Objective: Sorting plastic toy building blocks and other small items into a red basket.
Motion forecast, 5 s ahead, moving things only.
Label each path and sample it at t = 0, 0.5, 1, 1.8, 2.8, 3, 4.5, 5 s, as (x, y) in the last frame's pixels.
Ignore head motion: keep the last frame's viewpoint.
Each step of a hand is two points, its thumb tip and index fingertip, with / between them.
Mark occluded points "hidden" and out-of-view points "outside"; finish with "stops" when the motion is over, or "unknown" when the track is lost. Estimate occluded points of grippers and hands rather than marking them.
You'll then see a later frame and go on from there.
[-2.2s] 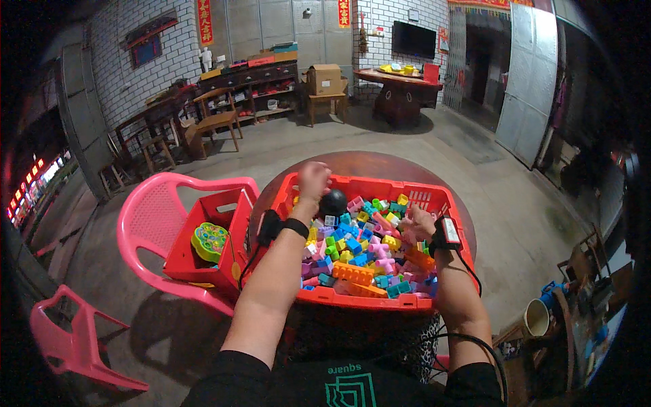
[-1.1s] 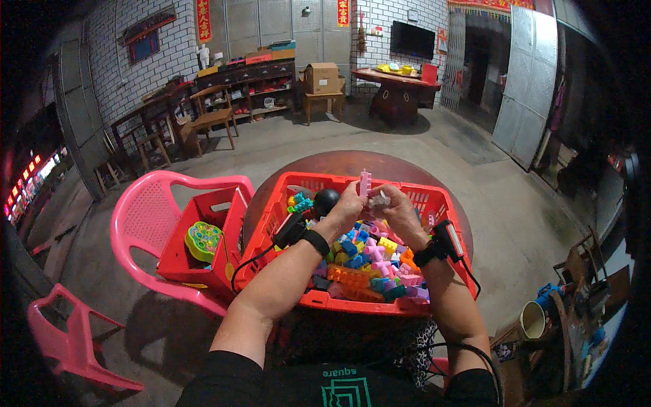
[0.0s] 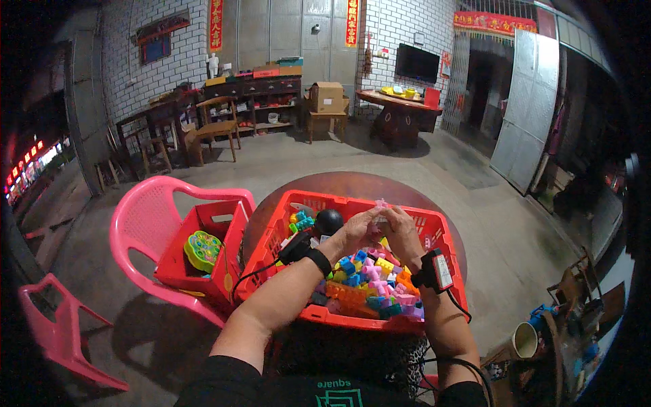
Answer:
long pink building block: (379, 213) (380, 207) (375, 207) (380, 225) (361, 211) (371, 219) (376, 214) (383, 216)
crumpled white wipe: (379, 222) (379, 225) (374, 224) (391, 210) (365, 223) (381, 215) (390, 212) (398, 211)
left hand: (377, 206)/(389, 217) (377, 210)/(388, 214) (368, 205)/(385, 216) (379, 211)/(384, 227) (355, 204)/(366, 216) (366, 209)/(375, 222) (384, 220)/(375, 196) (393, 226)/(385, 200)
right hand: (382, 225)/(380, 209) (385, 220)/(378, 204) (373, 224)/(374, 207) (394, 209)/(398, 207) (365, 227)/(370, 219) (378, 219)/(381, 210) (386, 213)/(380, 208) (391, 213)/(390, 208)

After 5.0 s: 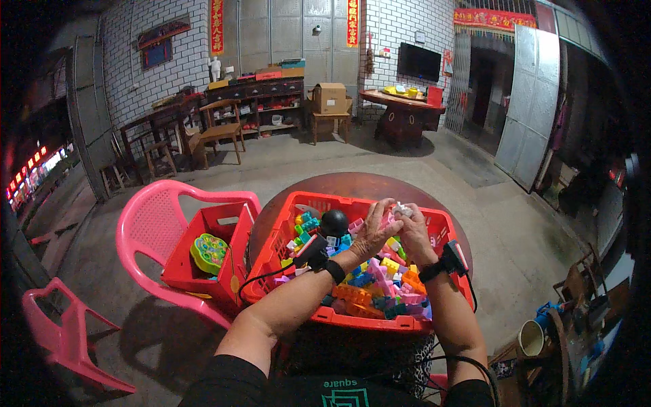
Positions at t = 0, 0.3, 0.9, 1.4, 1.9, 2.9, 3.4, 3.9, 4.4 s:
long pink building block: (390, 216) (390, 220) (389, 218) (387, 220) (390, 222) (383, 218) (378, 208) (382, 213) (380, 215)
crumpled white wipe: (404, 211) (404, 209) (408, 207) (395, 212) (400, 216) (395, 215) (386, 220) (386, 222) (392, 217)
left hand: (399, 226)/(391, 200) (392, 227)/(389, 209) (388, 226)/(387, 207) (383, 223)/(384, 214) (381, 225)/(387, 214) (386, 208)/(393, 216) (378, 205)/(378, 202) (383, 210)/(386, 208) (382, 209)/(385, 208)
right hand: (397, 213)/(396, 208) (403, 211)/(403, 207) (405, 208)/(403, 203) (393, 214)/(387, 211) (392, 221)/(388, 214) (391, 218)/(393, 214) (380, 222)/(381, 223) (386, 221)/(385, 219) (390, 218)/(390, 217)

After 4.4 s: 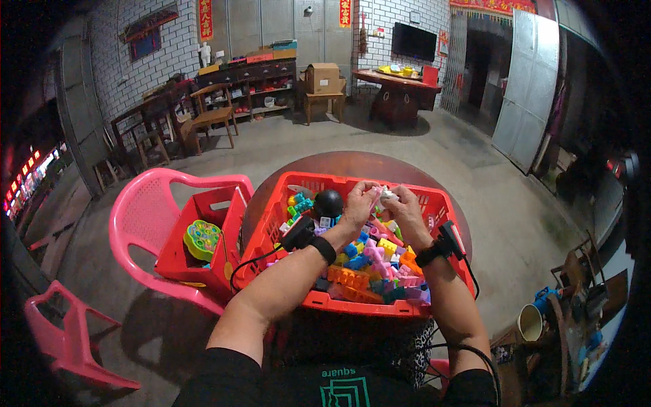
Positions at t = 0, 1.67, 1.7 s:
long pink building block: (375, 194) (377, 226) (377, 226)
left hand: (377, 188)/(380, 188) (367, 225)/(366, 212) (368, 224)/(367, 212)
right hand: (386, 198)/(386, 196) (389, 235)/(391, 231) (389, 232)/(390, 228)

